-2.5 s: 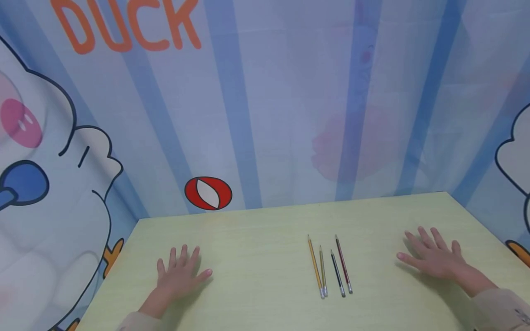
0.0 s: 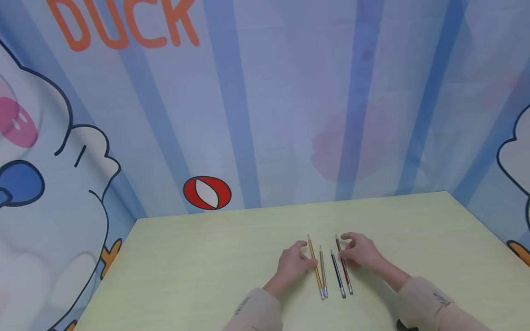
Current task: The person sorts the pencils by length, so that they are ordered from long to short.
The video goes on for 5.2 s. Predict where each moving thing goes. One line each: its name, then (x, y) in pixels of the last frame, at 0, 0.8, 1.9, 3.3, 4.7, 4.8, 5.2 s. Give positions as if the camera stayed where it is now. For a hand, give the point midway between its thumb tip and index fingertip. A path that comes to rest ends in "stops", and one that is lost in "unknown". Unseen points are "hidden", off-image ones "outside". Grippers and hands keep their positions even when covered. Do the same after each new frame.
long yellow pencil: (316, 268) (314, 268) (312, 264) (305, 262) (211, 296) (210, 298) (207, 302)
red striped pencil: (344, 265) (347, 265) (346, 260) (313, 264) (289, 290) stops
left hand: (308, 245) (311, 248) (308, 245) (301, 243) (216, 278) (215, 280) (213, 283)
right hand: (333, 239) (334, 243) (335, 238) (306, 241) (281, 263) stops

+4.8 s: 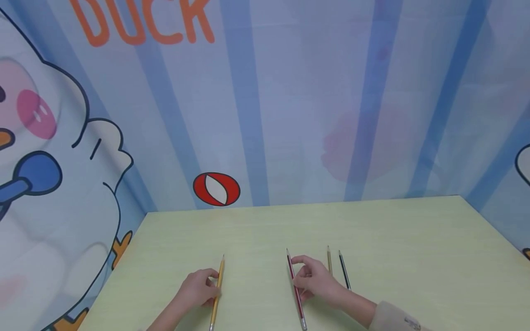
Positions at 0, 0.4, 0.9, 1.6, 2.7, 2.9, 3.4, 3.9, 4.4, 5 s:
red striped pencil: (296, 289) (297, 289) (298, 289) (270, 287) (241, 292) (241, 293) (240, 296) (233, 297) (226, 298) (226, 298)
right hand: (288, 262) (288, 262) (289, 262) (266, 259) (237, 267) (236, 269) (235, 274) (233, 274) (228, 275) (227, 276)

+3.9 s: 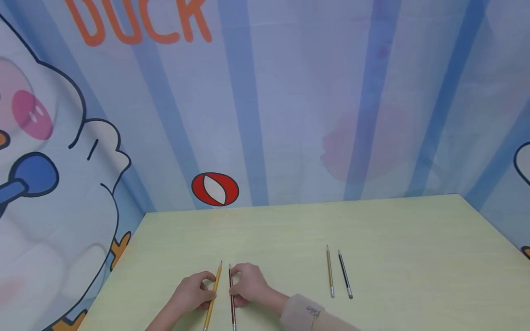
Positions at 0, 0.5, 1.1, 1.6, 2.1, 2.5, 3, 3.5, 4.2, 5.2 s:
left hand: (220, 278) (219, 278) (220, 277) (220, 278) (220, 278) (240, 269) (274, 264) (299, 253) (323, 255) (327, 258)
right hand: (232, 274) (227, 275) (226, 276) (228, 278) (238, 288) (263, 280) (287, 269) (314, 254) (332, 251) (333, 254)

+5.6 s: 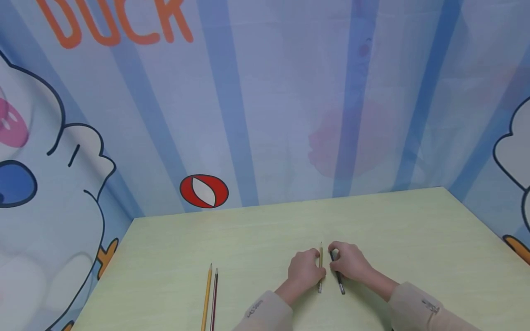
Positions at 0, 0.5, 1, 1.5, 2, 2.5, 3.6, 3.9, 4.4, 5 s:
short yellow pencil: (320, 267) (321, 262) (320, 256) (318, 259) (317, 263) (313, 266) (252, 262) (235, 272) (226, 286) (227, 294)
dark blue pencil: (338, 272) (337, 265) (331, 256) (327, 262) (325, 266) (323, 270) (322, 273) stops
left hand: (316, 255) (317, 249) (317, 244) (316, 248) (316, 251) (311, 252) (256, 248) (241, 257) (232, 271) (233, 277)
right hand: (324, 250) (325, 243) (322, 235) (320, 239) (318, 243) (315, 244) (315, 246) stops

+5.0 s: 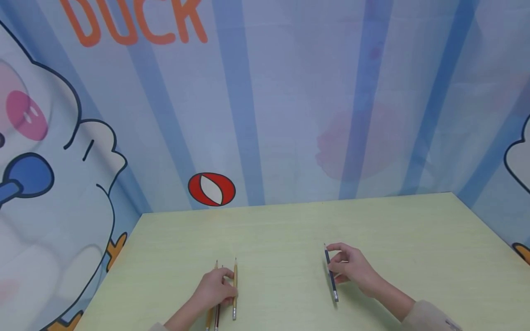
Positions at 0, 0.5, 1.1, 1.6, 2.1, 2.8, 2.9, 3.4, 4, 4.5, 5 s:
short yellow pencil: (235, 289) (237, 289) (234, 295) (226, 300) stops
dark blue pencil: (331, 272) (331, 273) (331, 273) (327, 275) (323, 277) (311, 281) (308, 282) (280, 291) (260, 295) (252, 296) (242, 302)
left hand: (239, 275) (242, 270) (241, 279) (234, 283) stops
right hand: (322, 249) (322, 250) (321, 250) (318, 252) (314, 254) (301, 258) (299, 259) (272, 267) (253, 276) (245, 278) (238, 281)

